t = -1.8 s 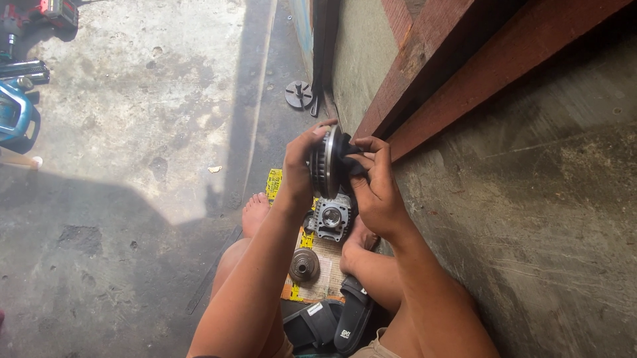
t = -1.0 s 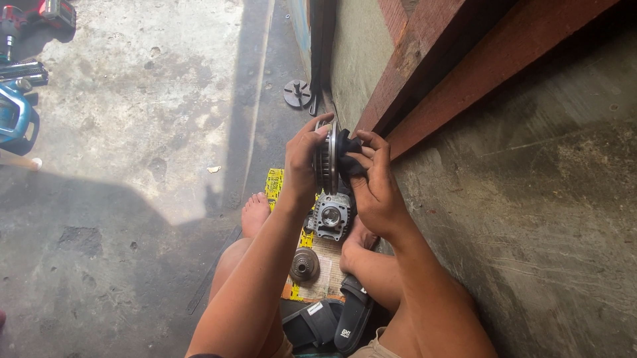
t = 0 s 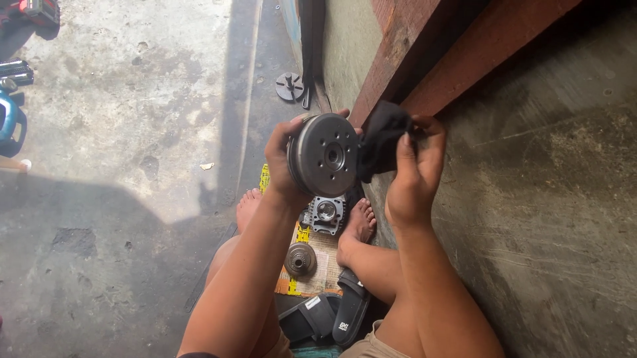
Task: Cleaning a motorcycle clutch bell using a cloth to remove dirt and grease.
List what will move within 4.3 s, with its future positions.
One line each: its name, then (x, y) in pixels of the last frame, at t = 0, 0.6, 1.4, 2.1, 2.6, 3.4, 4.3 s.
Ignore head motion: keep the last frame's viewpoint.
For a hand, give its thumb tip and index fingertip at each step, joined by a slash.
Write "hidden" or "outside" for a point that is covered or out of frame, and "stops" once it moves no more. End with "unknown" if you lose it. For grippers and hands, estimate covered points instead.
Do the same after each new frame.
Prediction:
round metal clutch assembly: (324, 155) (324, 156) (325, 158) (325, 154) (323, 151) (326, 150) (296, 143)
black cloth: (382, 139) (406, 151) (422, 150) (429, 150) (370, 147) (323, 141) (331, 139)
left hand: (298, 122)/(341, 106) (292, 117)/(359, 113) (293, 120)/(361, 118) (299, 123)/(359, 122) (292, 117)/(348, 113) (294, 121)/(319, 111) (267, 121)/(304, 109)
right hand: (406, 136)/(413, 121) (442, 144)/(454, 128) (443, 159)/(475, 134) (450, 165)/(485, 142) (378, 170)/(391, 140) (313, 204)/(310, 156) (316, 196)/(315, 152)

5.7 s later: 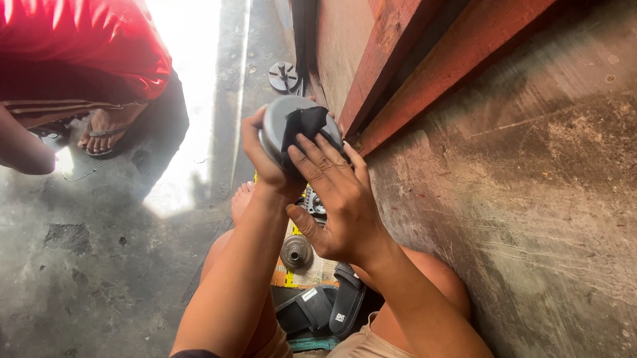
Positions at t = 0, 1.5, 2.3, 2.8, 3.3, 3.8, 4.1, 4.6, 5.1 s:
round metal clutch assembly: (297, 133) (308, 154) (313, 160) (320, 160) (330, 169) (336, 170) (336, 171) (334, 171) (335, 176)
black cloth: (304, 129) (393, 146) (409, 150) (377, 138) (361, 132) (364, 132) (368, 139) (364, 139) (358, 141)
left hand: (256, 112)/(293, 100) (277, 118)/(326, 123) (277, 118)/(358, 117) (276, 114)/(290, 129) (306, 120)/(312, 140) (316, 127)/(325, 142) (319, 125)/(325, 143) (320, 128)/(336, 137) (328, 140)/(349, 140)
right hand: (286, 211)/(290, 147) (440, 137)/(414, 143) (454, 159)/(432, 136) (374, 155)/(365, 148) (358, 144)/(359, 139) (364, 135)/(358, 143) (367, 134)/(356, 144) (364, 134)/(355, 146) (357, 137)/(355, 140)

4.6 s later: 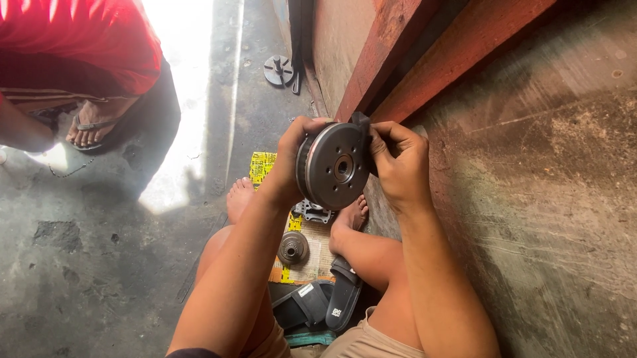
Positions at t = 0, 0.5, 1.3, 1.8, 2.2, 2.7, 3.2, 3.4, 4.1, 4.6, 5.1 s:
round metal clutch assembly: (333, 166) (334, 172) (331, 163) (311, 136) (301, 130) (319, 133) (341, 146) (343, 150) (288, 113) (320, 140) (324, 141)
black cloth: (363, 134) (357, 137) (344, 132) (329, 134) (325, 138) (336, 140) (355, 128) (358, 135) (304, 134) (342, 118) (336, 131)
left hand: (319, 123)/(335, 132) (328, 135)/(348, 136) (332, 134)/(352, 125) (301, 100)/(328, 103) (274, 94)/(295, 96) (298, 103)/(326, 100) (338, 123)/(340, 97) (345, 129)/(341, 99) (254, 76)/(281, 80) (295, 101)/(319, 108) (314, 105)/(332, 113)
right hand: (364, 130)/(355, 142) (357, 132)/(354, 136) (341, 144)/(343, 118) (317, 164)/(330, 124) (320, 167)/(330, 124) (321, 164)/(338, 116) (357, 125)/(344, 113) (361, 120)/(345, 108) (303, 159)/(297, 124) (343, 132)/(339, 101) (335, 138)/(324, 106)

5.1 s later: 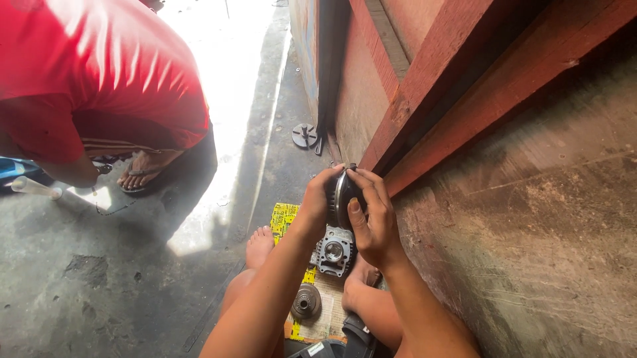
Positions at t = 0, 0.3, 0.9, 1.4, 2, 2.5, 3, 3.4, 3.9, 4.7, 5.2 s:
round metal clutch assembly: (341, 197) (343, 197) (344, 197) (335, 191) (319, 179) (321, 179) (336, 184) (340, 188) (349, 198) (345, 197) (329, 184)
black cloth: (354, 191) (356, 184) (355, 189) (350, 205) (334, 205) (334, 209) (351, 197) (355, 202) (361, 195) (357, 186) (347, 184)
left hand: (336, 168)/(350, 175) (338, 169)/(349, 173) (341, 167)/(350, 172) (325, 163)/(338, 163) (300, 156)/(316, 155) (299, 155)/(312, 155) (321, 158)/(333, 161) (325, 162)/(338, 164) (341, 170)/(356, 177) (341, 168)/(352, 172) (324, 156)/(339, 163)
right hand: (353, 197)/(345, 170) (359, 193)/(350, 168) (367, 190)/(353, 168) (359, 188)/(345, 179) (349, 197)/(334, 197) (347, 198)/(339, 193) (353, 194)/(349, 181) (358, 192)/(355, 176) (368, 190)/(361, 170) (360, 199)/(349, 173) (332, 215)/(325, 193)

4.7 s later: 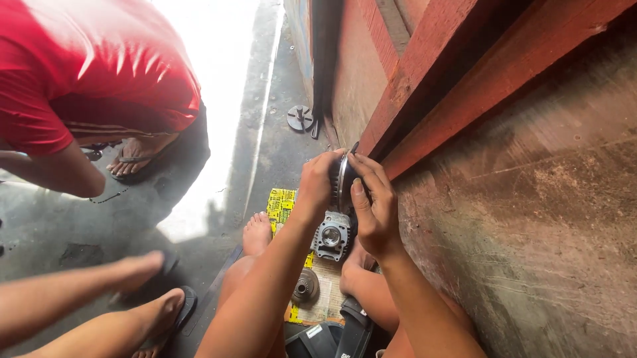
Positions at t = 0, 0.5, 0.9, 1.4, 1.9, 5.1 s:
round metal clutch assembly: (341, 181) (324, 169) (310, 164) (325, 173) (329, 174) (365, 183)
black cloth: (352, 169) (342, 167) (331, 166) (347, 187) (348, 187) hidden
left hand: (336, 151)/(347, 154) (318, 139)/(333, 146) (283, 139)/(301, 148) (307, 136)/(321, 145) (318, 142)/(331, 153) outside
right hand: (356, 182)/(343, 156) (327, 200)/(319, 178) (329, 193)/(314, 182) (327, 195)/(333, 169) (316, 198)/(340, 161) (399, 168)/(379, 158)

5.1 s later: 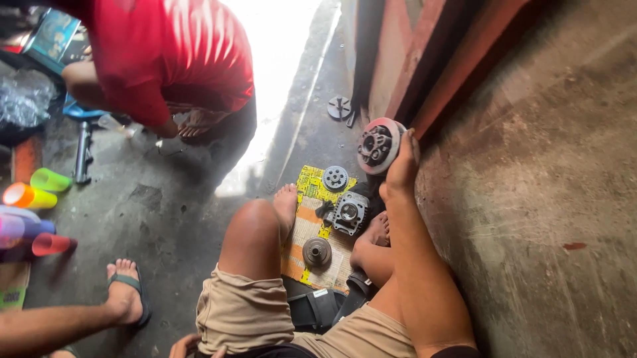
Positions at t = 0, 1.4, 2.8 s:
round metal clutch assembly: (380, 146) (379, 147) (326, 171)
left hand: (224, 350)/(199, 340) outside/(207, 348) (259, 217)/(246, 197)
right hand: (412, 134)/(396, 127) (411, 133)/(393, 129) (347, 151)/(333, 154)

